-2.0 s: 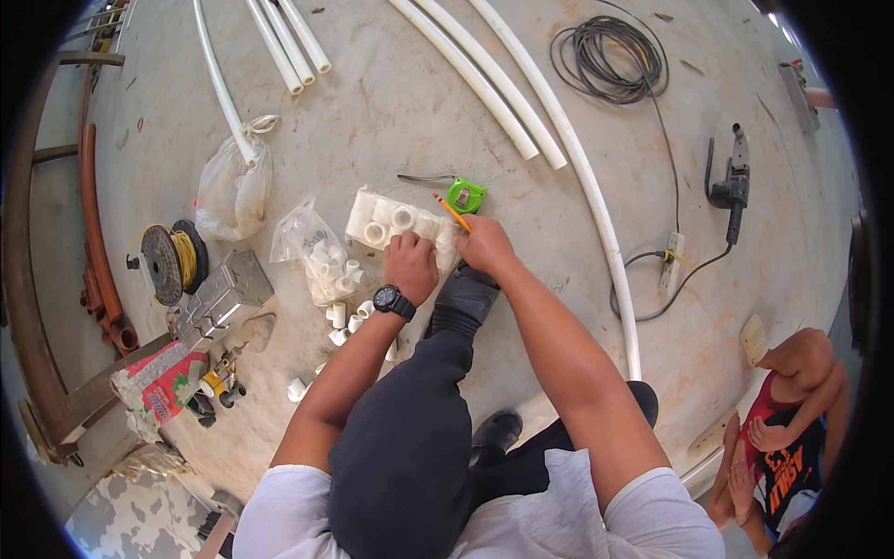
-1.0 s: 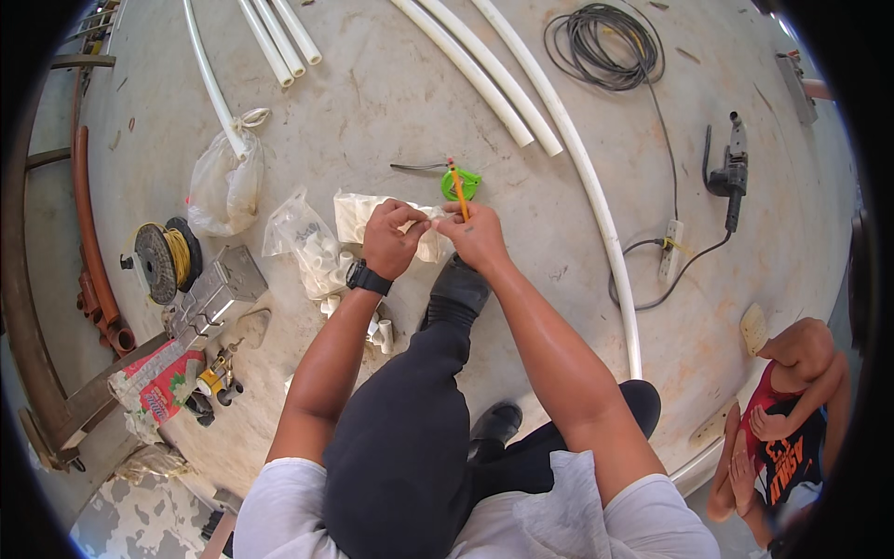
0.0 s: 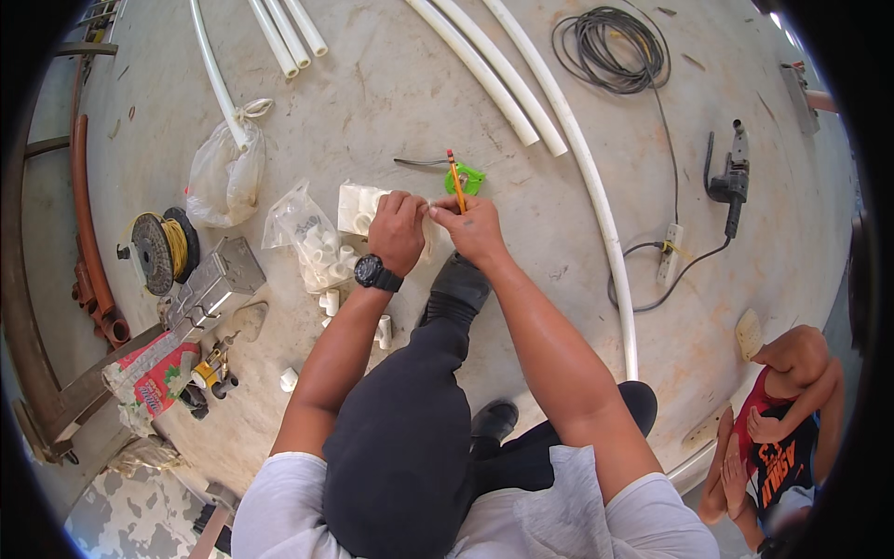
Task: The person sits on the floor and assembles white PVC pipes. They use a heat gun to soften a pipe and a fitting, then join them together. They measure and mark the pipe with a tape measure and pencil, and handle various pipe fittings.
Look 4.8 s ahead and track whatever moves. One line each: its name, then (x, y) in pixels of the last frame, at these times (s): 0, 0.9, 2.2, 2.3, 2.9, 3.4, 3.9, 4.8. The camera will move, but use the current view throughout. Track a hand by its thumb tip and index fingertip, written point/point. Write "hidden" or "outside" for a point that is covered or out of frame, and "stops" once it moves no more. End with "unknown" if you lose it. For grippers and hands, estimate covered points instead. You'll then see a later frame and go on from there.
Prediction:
yellow pencil: (457, 184) (438, 157) (466, 169) (483, 186) (672, 317) (656, 316) (650, 304) (644, 309)
clear plastic pack of white couplings: (383, 214) (373, 220) (430, 191) stops
white pipe coupling: hidden hidden (396, 185) (446, 204) (652, 311) (636, 306) (630, 298) (626, 301)
left hand: (423, 208)/(421, 204) (421, 228)/(420, 225) (376, 179)/(388, 186) (429, 194)/(439, 205) (630, 245)/(633, 230) (631, 286)/(631, 265) (604, 285)/(622, 272) (602, 295)/(611, 284)
right hand: (432, 211)/(435, 208) (443, 186)/(449, 189) (440, 191)/(440, 173) (457, 218)/(460, 199) (651, 316)/(652, 312) (640, 309)/(638, 308) (637, 300)/(630, 297) (634, 305)/(623, 304)

